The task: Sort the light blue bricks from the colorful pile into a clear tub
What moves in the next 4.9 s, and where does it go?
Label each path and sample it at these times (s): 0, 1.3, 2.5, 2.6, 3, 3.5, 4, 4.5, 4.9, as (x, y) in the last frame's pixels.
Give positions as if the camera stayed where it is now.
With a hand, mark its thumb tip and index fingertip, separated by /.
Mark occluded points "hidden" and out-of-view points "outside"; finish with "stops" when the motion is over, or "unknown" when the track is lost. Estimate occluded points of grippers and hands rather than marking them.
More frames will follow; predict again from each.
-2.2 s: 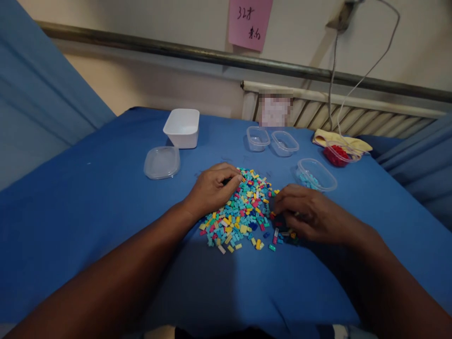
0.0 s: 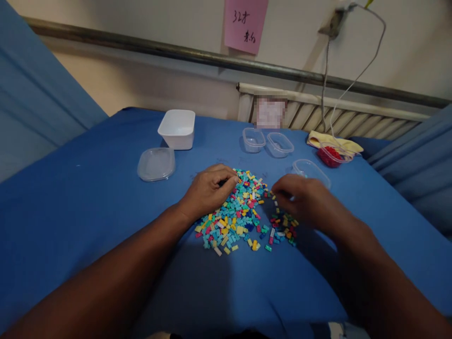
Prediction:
light blue brick: hidden hidden hidden hidden (261, 208) (296, 175) hidden hidden hidden
right hand: (281, 194)/(276, 196) (259, 215)/(256, 219) (280, 214)/(278, 216) (277, 207)/(273, 209) (267, 211)/(261, 215) (299, 180)/(293, 180) (279, 190)/(269, 189) (277, 214)/(261, 218) (257, 224)/(259, 232)

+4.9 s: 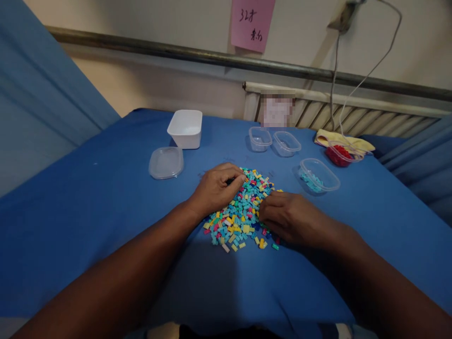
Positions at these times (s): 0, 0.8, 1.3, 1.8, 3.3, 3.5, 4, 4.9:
light blue brick: hidden hidden (272, 205) (312, 171) hidden hidden hidden hidden
light blue brick: hidden hidden hidden hidden (268, 194) (268, 193) (315, 165) hidden
right hand: (264, 221)/(266, 229) (285, 198)/(278, 198) (281, 205)/(278, 208) (314, 171)/(311, 170) (276, 197)/(267, 200) (275, 197)/(267, 198) (314, 169)/(309, 164) (268, 214)/(265, 219)

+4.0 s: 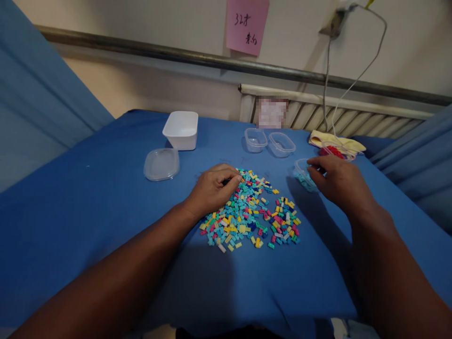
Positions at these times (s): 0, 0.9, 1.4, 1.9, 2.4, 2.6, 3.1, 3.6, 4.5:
light blue brick: hidden (258, 210) (310, 172) hidden hidden hidden hidden hidden hidden
right hand: (307, 170)/(303, 164) (264, 215)/(261, 219) (313, 175)/(308, 170) (236, 268)/(234, 261) (252, 212)/(245, 215) (256, 212)/(250, 213) (271, 230)/(265, 232) (271, 223)/(260, 223) (271, 212)/(263, 213)

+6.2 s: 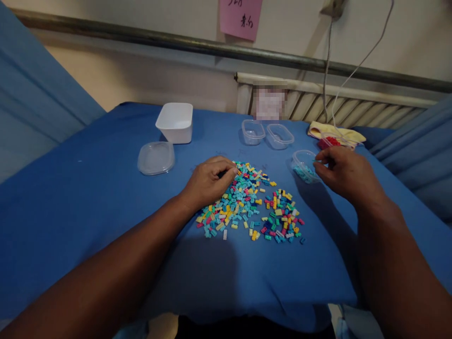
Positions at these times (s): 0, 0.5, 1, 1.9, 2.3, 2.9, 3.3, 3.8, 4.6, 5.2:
light blue brick: hidden hidden hidden (244, 217) (247, 215) (317, 159) hidden hidden hidden hidden
right hand: (317, 164)/(316, 162) (259, 214)/(256, 218) (255, 219)/(255, 223) (253, 220)/(256, 229) (256, 216)/(254, 224) (318, 161)/(312, 156) (294, 242)/(294, 240) (304, 241)/(307, 240) (252, 236)/(246, 236) (246, 226)/(232, 228)

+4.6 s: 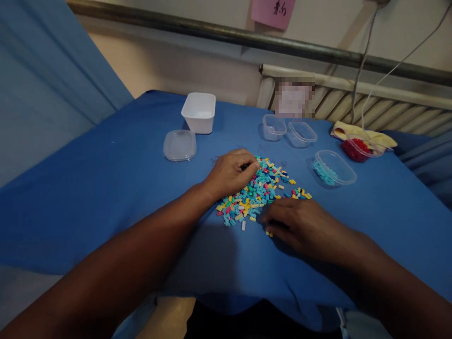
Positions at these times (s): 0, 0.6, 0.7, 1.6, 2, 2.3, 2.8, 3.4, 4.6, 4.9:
small bunch of light blue bricks: hidden hidden hidden (251, 219) (252, 222) (256, 221) (256, 223) (256, 224) (341, 152) hidden
right hand: (269, 227)/(263, 227) (263, 217)/(249, 218) (264, 218)/(253, 219) (257, 223)/(253, 227) (258, 224)/(255, 230) (260, 225)/(254, 229) (263, 226)/(255, 231) (263, 227)/(255, 232) (343, 153)/(338, 149) (283, 188)/(271, 187)

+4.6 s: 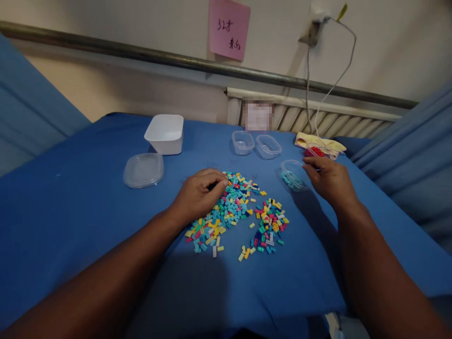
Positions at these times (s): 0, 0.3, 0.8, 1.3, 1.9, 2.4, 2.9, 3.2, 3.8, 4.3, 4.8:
right hand: (304, 165)/(300, 162) (255, 206)/(243, 207) (253, 218)/(244, 224) (250, 215)/(239, 217) (256, 211)/(252, 214) (255, 213)/(247, 211) (257, 211)/(253, 215) (251, 212)/(247, 216) (253, 213)/(243, 217) (252, 215)/(243, 216) (249, 213)/(242, 214)

